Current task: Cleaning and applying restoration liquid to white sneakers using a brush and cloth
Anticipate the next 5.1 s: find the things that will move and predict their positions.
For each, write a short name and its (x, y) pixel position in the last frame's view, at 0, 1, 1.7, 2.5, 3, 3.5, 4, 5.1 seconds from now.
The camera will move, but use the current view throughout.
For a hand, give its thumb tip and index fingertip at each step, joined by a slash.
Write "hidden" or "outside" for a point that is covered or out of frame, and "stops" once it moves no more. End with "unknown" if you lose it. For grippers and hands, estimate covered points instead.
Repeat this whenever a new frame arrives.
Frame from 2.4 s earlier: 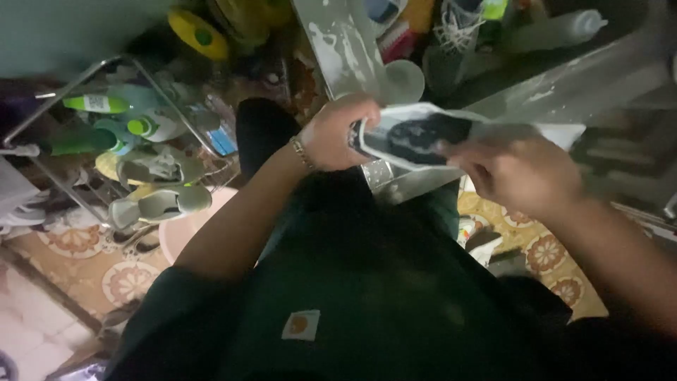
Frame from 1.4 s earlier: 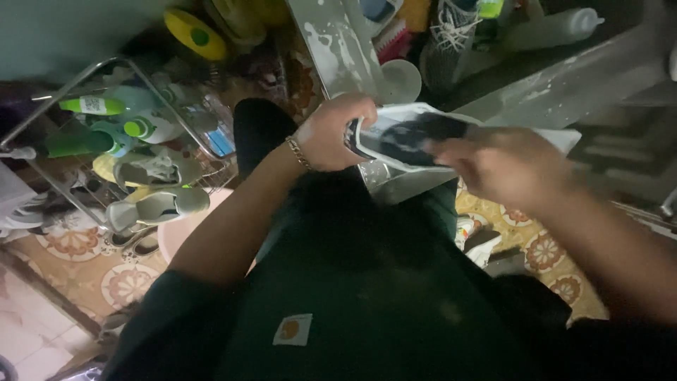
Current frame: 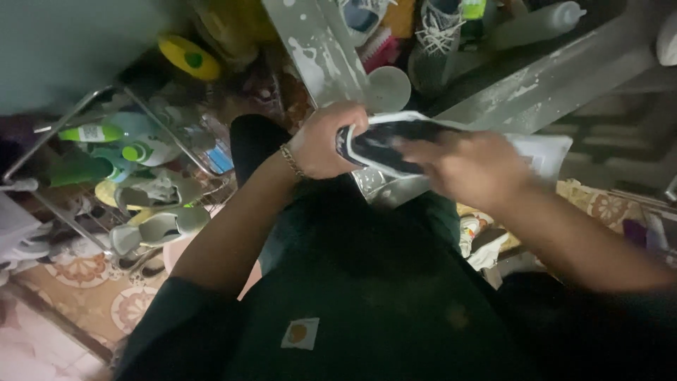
white sneaker with dark heel tab: (436, 144) (439, 151) (443, 150) (432, 155) (439, 156) stops
black scrub brush: (407, 143) (406, 148) (408, 147) (416, 154) (411, 151) (405, 153) (415, 151) (417, 153)
left hand: (376, 153)/(371, 144) (385, 169)/(375, 136) (387, 166)/(370, 138) (395, 164)/(373, 139) (390, 160)/(382, 129) (386, 150)/(366, 145) (385, 164)/(369, 148) (382, 163)/(369, 144)
right hand: (423, 169)/(405, 163) (418, 170)/(409, 170) (414, 173)/(402, 169) (435, 176)/(426, 182) (426, 179)/(413, 170) (415, 189)/(404, 182) (441, 198)/(409, 155) (432, 191)/(412, 161)

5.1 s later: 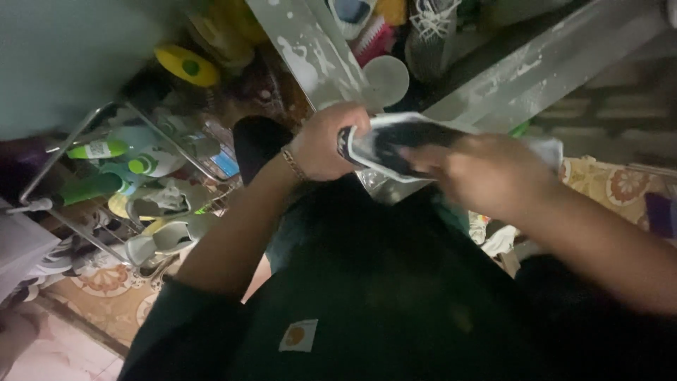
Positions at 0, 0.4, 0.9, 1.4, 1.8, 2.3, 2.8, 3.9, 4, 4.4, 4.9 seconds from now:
white sneaker with dark heel tab: (434, 148) (431, 144) (431, 148) (414, 114) (373, 92) (371, 155) (361, 149) (377, 151) (380, 157) (386, 165) (381, 155)
black scrub brush: (413, 146) (408, 143) (401, 141) (503, 109) (421, 88) (489, 158) (387, 150) (406, 151) (425, 167) (441, 177) (410, 155)
left hand: (378, 158)/(362, 141) (383, 166)/(369, 133) (377, 168)/(357, 139) (384, 154)/(364, 142) (390, 189)/(363, 148) (363, 172)/(364, 100) (357, 192)/(384, 115) (365, 177)/(385, 109) (365, 178)/(383, 109) (368, 178)/(375, 106) (380, 187)/(386, 117)
right hand: (430, 184)/(409, 154) (425, 165)/(420, 169) (402, 166)/(395, 168) (458, 147)/(480, 130) (412, 136)/(423, 107) (510, 182)/(490, 157) (413, 185)/(396, 157) (434, 186)/(418, 171) (460, 200)/(442, 183) (479, 203)/(464, 189) (440, 191)/(418, 158)

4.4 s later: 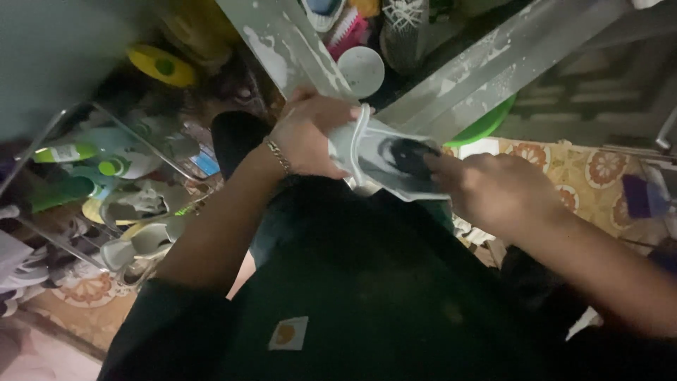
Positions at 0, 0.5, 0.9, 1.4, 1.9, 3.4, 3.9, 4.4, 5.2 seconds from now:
white sneaker with dark heel tab: (365, 150) (359, 139) (363, 141) (385, 139) (363, 139) (353, 142) stops
black scrub brush: (418, 159) (388, 137) (404, 140) (400, 135) (396, 128) (365, 137) (363, 139) (386, 155) (374, 147)
left hand: (348, 164)/(352, 91) (359, 172)/(362, 101) (365, 159)/(366, 93) (388, 214)/(385, 104) (303, 148)/(301, 118) (360, 184)/(374, 106) (360, 171)/(374, 104) (356, 171)/(375, 104) (352, 170)/(376, 105)
right hand: (455, 182)/(441, 170) (418, 174)/(395, 141) (424, 181)/(411, 161) (412, 181)/(421, 186) (402, 160)/(397, 150) (391, 171)/(367, 154) (407, 171)/(404, 160) (426, 183)/(413, 175) (406, 180)/(395, 173)

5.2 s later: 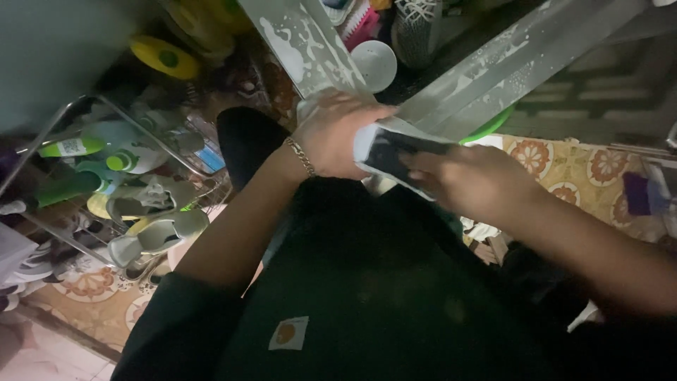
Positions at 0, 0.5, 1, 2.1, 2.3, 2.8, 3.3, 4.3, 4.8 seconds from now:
white sneaker with dark heel tab: (372, 146) (369, 142) (379, 151) (354, 110) (345, 99) (348, 85) (359, 89) (357, 101) (377, 103)
black scrub brush: (402, 155) (389, 148) (426, 156) (509, 5) outside (404, 12) (400, 30) stops
orange-handled white brush: hidden hidden hidden outside outside outside outside (496, 14) (385, 110)
left hand: (368, 175)/(394, 109) (369, 176)/(393, 106) (370, 178)/(394, 104) (330, 136)/(330, 72) (313, 147)/(317, 52) (315, 85)/(315, 88) (319, 118)/(324, 66) (345, 123)/(345, 75) (390, 157)/(380, 81)
right hand: (425, 185)/(414, 178) (404, 174)/(398, 165) (461, 181)/(448, 167) (534, 37)/(529, 10) (431, 1)/outside outside outside (484, 38)/(490, 9) (374, 123)/(372, 113)

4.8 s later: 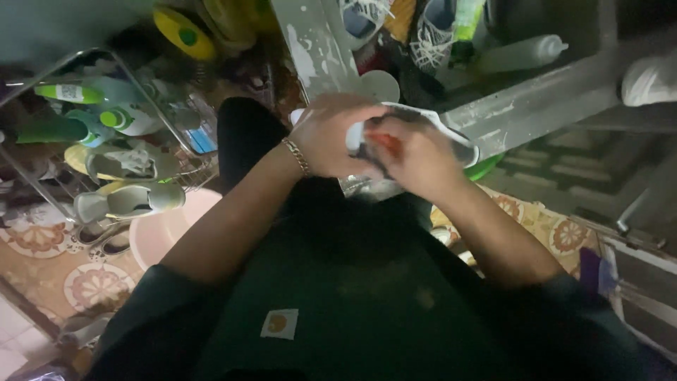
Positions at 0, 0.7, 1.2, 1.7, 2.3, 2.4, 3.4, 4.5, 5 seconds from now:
white sneaker with dark heel tab: (376, 132) (375, 139) (379, 140) (384, 153) (388, 151) (389, 155) (398, 151) (397, 154) (392, 165)
orange-handled white brush: (381, 140) (403, 141) (394, 141) (425, 158) (412, 155) (430, 163) (409, 161) (407, 158) (409, 182)
left hand: (376, 182)/(382, 114) (374, 177)/(394, 118) (375, 175)/(399, 114) (370, 181)/(411, 128) (370, 179)/(408, 126) (374, 186)/(415, 133) (372, 181)/(411, 128) (376, 188)/(405, 133) (374, 188)/(404, 145)
right hand: (369, 149)/(369, 140) (404, 156)/(402, 145) (390, 152)/(394, 155) (430, 170)/(432, 165) (411, 163)/(420, 161) (425, 175)/(441, 177) (395, 163)/(397, 155) (383, 165)/(390, 159) (401, 191)/(399, 178)

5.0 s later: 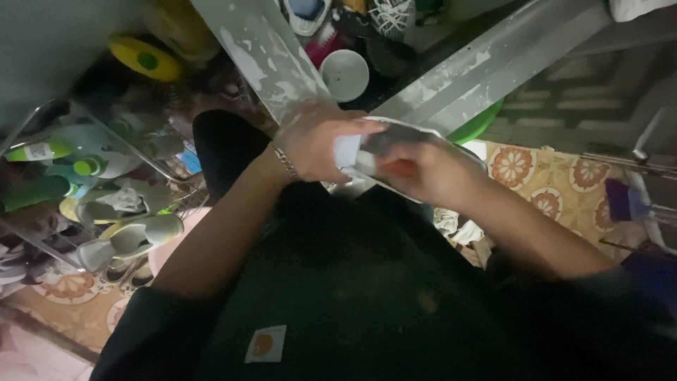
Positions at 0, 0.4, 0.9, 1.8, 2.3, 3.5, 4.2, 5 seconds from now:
white sneaker with dark heel tab: (370, 150) (370, 147) (368, 147) (380, 143) (374, 147) (347, 95) (342, 92) (319, 90)
orange-handled white brush: (389, 166) (392, 161) (421, 146) (470, 143) (405, 97) (384, 120) (384, 89) (364, 157)
left hand: (357, 178)/(378, 127) (358, 181)/(378, 122) (366, 178)/(383, 117) (349, 172)/(376, 133) (327, 132)/(366, 117) (337, 75)/(342, 96) (346, 47)/(335, 90) (309, 69)/(309, 89)
right hand: (382, 177)/(379, 164) (391, 174)/(390, 163) (442, 178)/(448, 170) (464, 145)/(462, 138) (397, 120)/(400, 107) (368, 137)/(377, 102) (392, 97)/(393, 81) (351, 164)/(353, 152)

